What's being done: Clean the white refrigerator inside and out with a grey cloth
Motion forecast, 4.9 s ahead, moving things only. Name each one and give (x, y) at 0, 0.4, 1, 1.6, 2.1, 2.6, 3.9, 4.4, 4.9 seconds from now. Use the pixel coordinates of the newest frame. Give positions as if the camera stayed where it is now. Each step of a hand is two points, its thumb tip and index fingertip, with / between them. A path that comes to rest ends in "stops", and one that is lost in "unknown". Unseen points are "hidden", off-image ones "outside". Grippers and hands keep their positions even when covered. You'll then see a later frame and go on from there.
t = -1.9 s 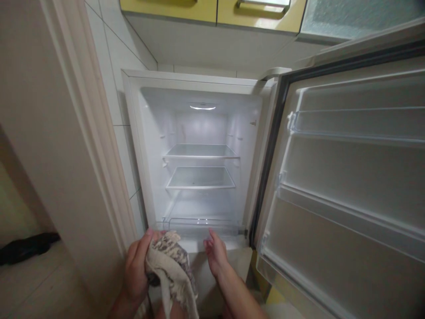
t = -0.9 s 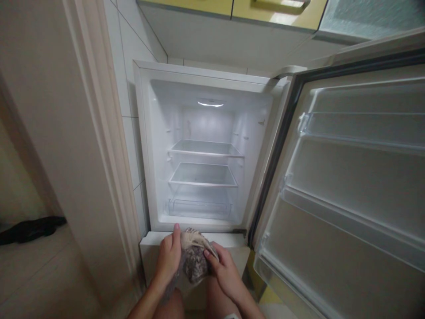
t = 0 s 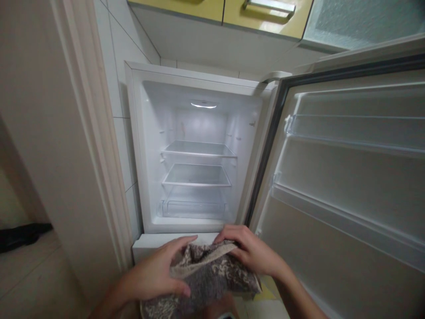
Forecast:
grey patterned cloth: (205, 275) (215, 285) (220, 282) (189, 273) (191, 258) (179, 132) (184, 225) (207, 225) (208, 226)
left hand: (188, 288)/(194, 240) (206, 280)/(209, 274) (207, 278)/(207, 267) (188, 243)/(189, 234) (217, 292)/(230, 274) (154, 243)/(157, 235) (153, 240)/(156, 234) (195, 205)/(197, 202) (160, 247)/(162, 239)
right hand: (225, 250)/(212, 249) (219, 259)/(208, 256) (228, 247)/(217, 243) outside/(189, 283) unknown

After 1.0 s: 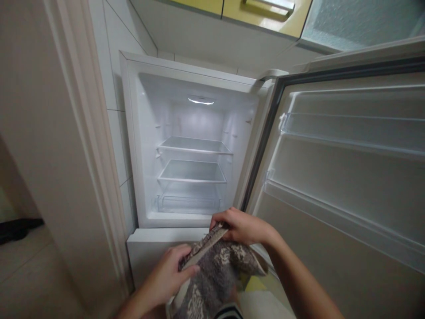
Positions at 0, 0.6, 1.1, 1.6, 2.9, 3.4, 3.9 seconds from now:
grey patterned cloth: (212, 273) (183, 265) (185, 251) (176, 127) (179, 220) (202, 220) (203, 221)
left hand: (200, 269)/(200, 260) (182, 237)/(184, 229) (210, 282)/(223, 265) (149, 237)/(152, 230) (148, 234)/(151, 229) (191, 201)/(193, 198) (155, 241)/(157, 234)
right hand: (221, 240)/(211, 236) (189, 309)/(183, 275) unknown

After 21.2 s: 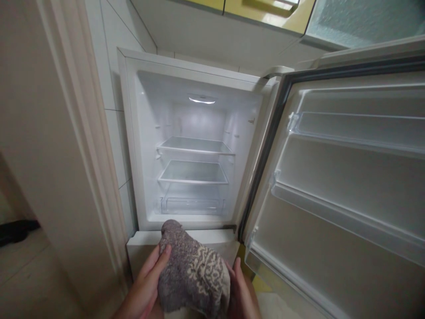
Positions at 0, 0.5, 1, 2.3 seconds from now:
grey patterned cloth: (193, 270) (198, 279) (189, 238) (178, 217)
left hand: (171, 245)/(176, 242) (184, 282)/(183, 254) (170, 227)/(174, 215) (175, 231)/(179, 218)
right hand: (235, 262)/(217, 249) (216, 275)/(217, 253) (208, 231)/(206, 219) (182, 230)/(180, 218)

